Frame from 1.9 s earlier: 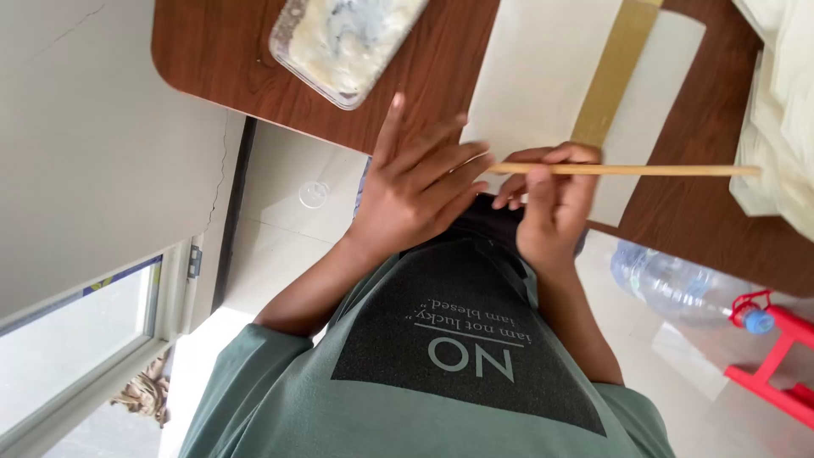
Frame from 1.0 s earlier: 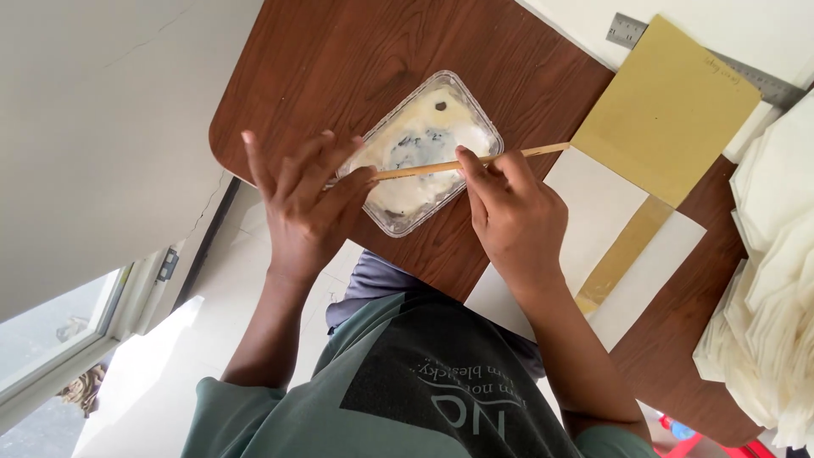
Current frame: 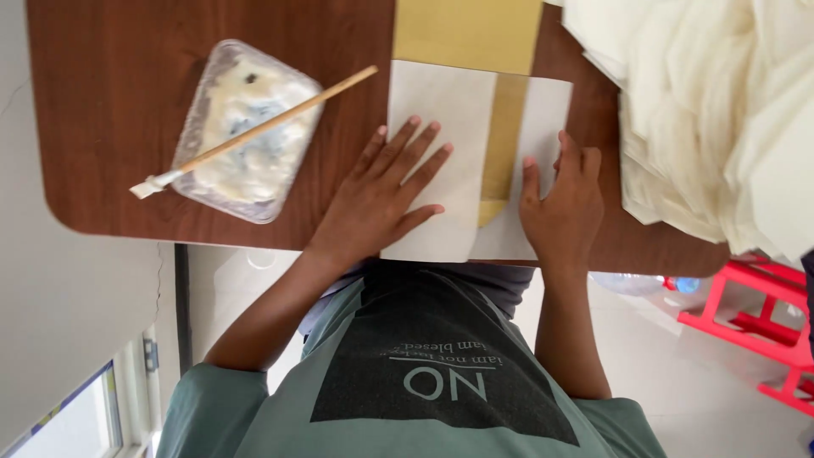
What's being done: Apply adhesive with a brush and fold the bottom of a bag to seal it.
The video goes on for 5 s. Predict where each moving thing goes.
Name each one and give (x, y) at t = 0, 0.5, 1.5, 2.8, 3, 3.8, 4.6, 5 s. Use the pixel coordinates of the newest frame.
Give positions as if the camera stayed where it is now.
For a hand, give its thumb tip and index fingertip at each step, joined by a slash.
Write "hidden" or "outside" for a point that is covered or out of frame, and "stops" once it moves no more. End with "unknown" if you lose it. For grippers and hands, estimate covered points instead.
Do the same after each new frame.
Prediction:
white paper bag: (468, 163) (457, 172) (447, 183) (447, 184) (447, 184) (445, 177) (451, 185) (450, 184)
left hand: (448, 202)/(452, 146) (467, 237)/(462, 159) (474, 196)/(466, 114) (473, 185)/(468, 111) (475, 187)/(468, 112) (473, 221)/(465, 110) (469, 235)/(465, 122) (466, 236)/(465, 121)
right hand: (531, 162)/(562, 138) (531, 175)/(553, 153) (490, 131)/(507, 140) (485, 125)/(496, 137) (485, 126)/(498, 138) (523, 173)/(526, 165) (484, 252)/(487, 259) (482, 256)/(481, 262)

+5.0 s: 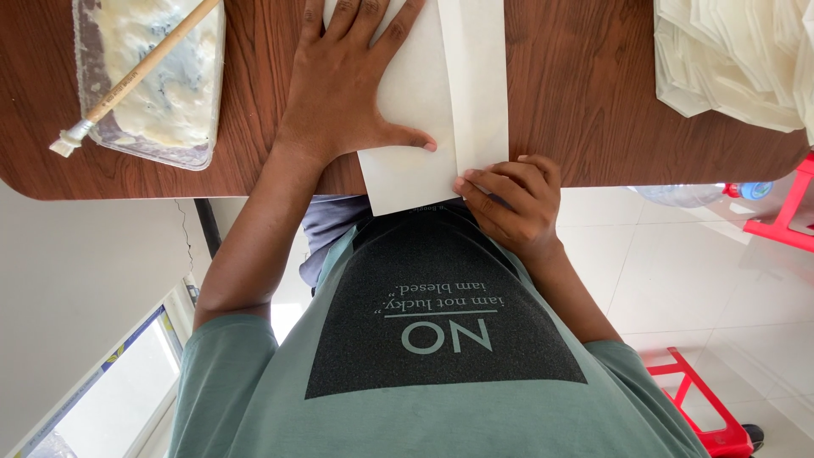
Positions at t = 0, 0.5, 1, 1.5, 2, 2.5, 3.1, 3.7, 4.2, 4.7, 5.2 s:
white paper bag: (427, 92) (417, 80) (414, 78) (413, 80) (418, 83) (420, 85) (422, 84) (417, 85) (416, 83) (414, 89) (413, 101)
left hand: (441, 155)/outside (442, 154)/outside (441, 152)/outside (440, 155)/outside (437, 151)/outside (438, 151)/outside (442, 215)/(445, 128) (424, 202)/(418, 162) (377, 181)/(413, 153) (369, 189)/(409, 138) (419, 178)/(421, 106)
right hand: (462, 179)/(460, 186) (473, 109)/(490, 11) (447, 121)/outside (432, 100)/outside (444, 227)/(440, 128) (461, 254)/(455, 200) (500, 138)/(501, 139) (456, 195)/(476, 157) (463, 197)/(476, 154) (498, 173)/(490, 138) (474, 149)/(476, 151)

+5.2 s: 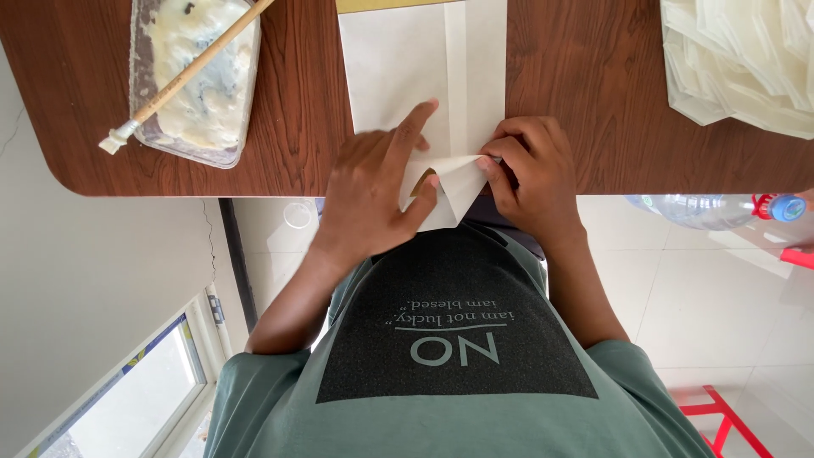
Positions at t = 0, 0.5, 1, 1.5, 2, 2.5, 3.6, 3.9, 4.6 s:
left hand: (430, 176)/(433, 106) (415, 123)/(417, 130) (413, 114)/(423, 106) (411, 83)/(407, 96) (403, 106)/(416, 88) (402, 109)/(419, 76) (424, 91)/(415, 102) (438, 106)/(423, 112) (418, 105)/(408, 113)
right hand: (484, 151)/(487, 155) (471, 136)/(478, 133) (429, 110)/(438, 112) (436, 92)/(437, 95) (430, 88)/(438, 84) (445, 107)/(461, 93) (442, 129)/(451, 130) (443, 116)/(444, 119) (447, 104)/(450, 116)

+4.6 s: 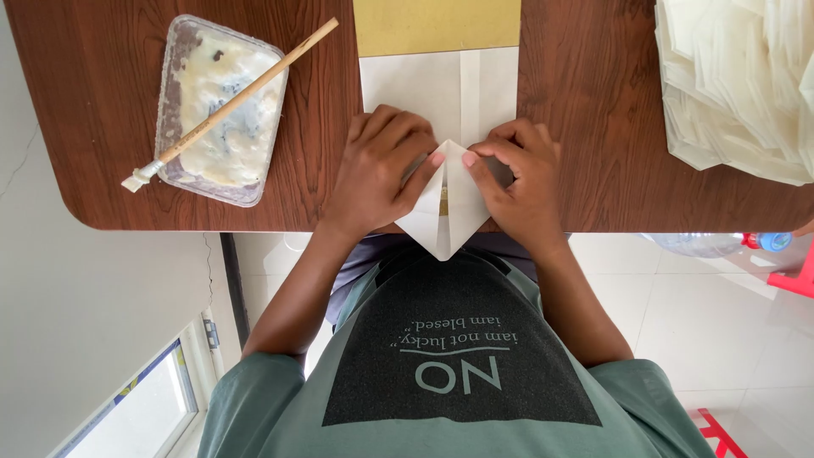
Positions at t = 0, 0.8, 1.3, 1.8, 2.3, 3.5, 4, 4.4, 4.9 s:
left hand: (441, 154)/(430, 160) (401, 170)/(394, 171) (403, 174)/(402, 171) (405, 170)/(409, 172) (406, 175)/(409, 180) (390, 224)/(418, 203) (394, 226)/(423, 212) (392, 235)/(422, 212) (393, 235)/(424, 210)
right hand: (467, 152)/(469, 162) (478, 170)/(480, 171) (470, 169)/(471, 164) (476, 164)/(474, 165) (468, 171)/(463, 171) (451, 224)/(442, 224) (451, 227)/(436, 222) (452, 243)/(440, 227) (455, 227)/(459, 185)

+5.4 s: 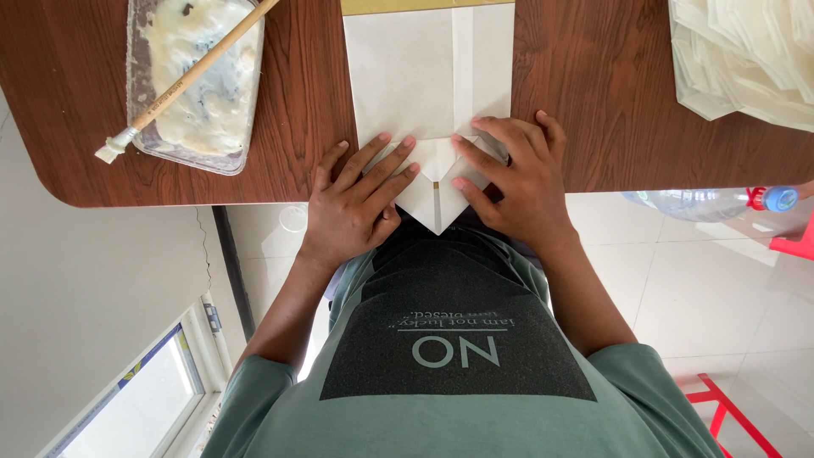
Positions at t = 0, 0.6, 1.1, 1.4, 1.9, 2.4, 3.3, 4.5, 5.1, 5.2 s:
left hand: (389, 198)/(419, 168) (412, 153)/(426, 136) (434, 123)/(433, 135) (439, 118)/(428, 121) (398, 214)/(409, 192) (395, 206)/(409, 192) (412, 199)/(407, 196) (416, 201)/(423, 190) (426, 205)/(436, 202) (426, 205)/(436, 204)
right hand: (453, 174)/(454, 142) (477, 141)/(476, 137) (460, 145)/(467, 150) (461, 135)/(471, 150) (460, 203)/(460, 188) (457, 210)/(450, 214) (446, 195)/(455, 195) (454, 196)/(449, 198) (445, 200)/(446, 207) (444, 201)/(445, 208)

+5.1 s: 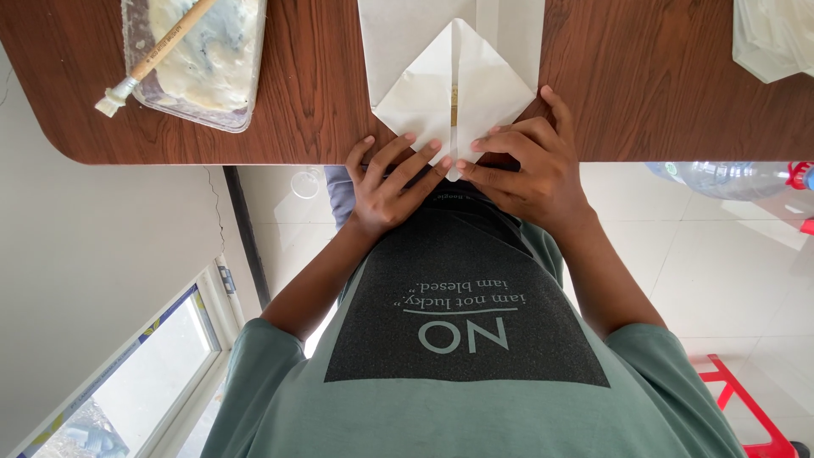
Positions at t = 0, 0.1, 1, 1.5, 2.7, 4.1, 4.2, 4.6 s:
white paper bag: (452, 43) (451, 44) (454, 46) (452, 41) (451, 39) (448, 28) (448, 26) (448, 17)
left hand: (440, 166)/(451, 164) (440, 166)/(450, 165) (438, 173)/(442, 176) (432, 144)/(416, 136) (417, 136)/(451, 106) (448, 159)/(454, 44) (449, 161)/(453, 42) (450, 153)/(448, 33)
right hand: (461, 161)/(461, 169) (460, 162)/(460, 170) (470, 152)/(469, 153) (469, 127)/(482, 138) (463, 117)/(482, 113) (456, 127)/(459, 51) (457, 122)/(460, 51) (447, 107)/(458, 48)

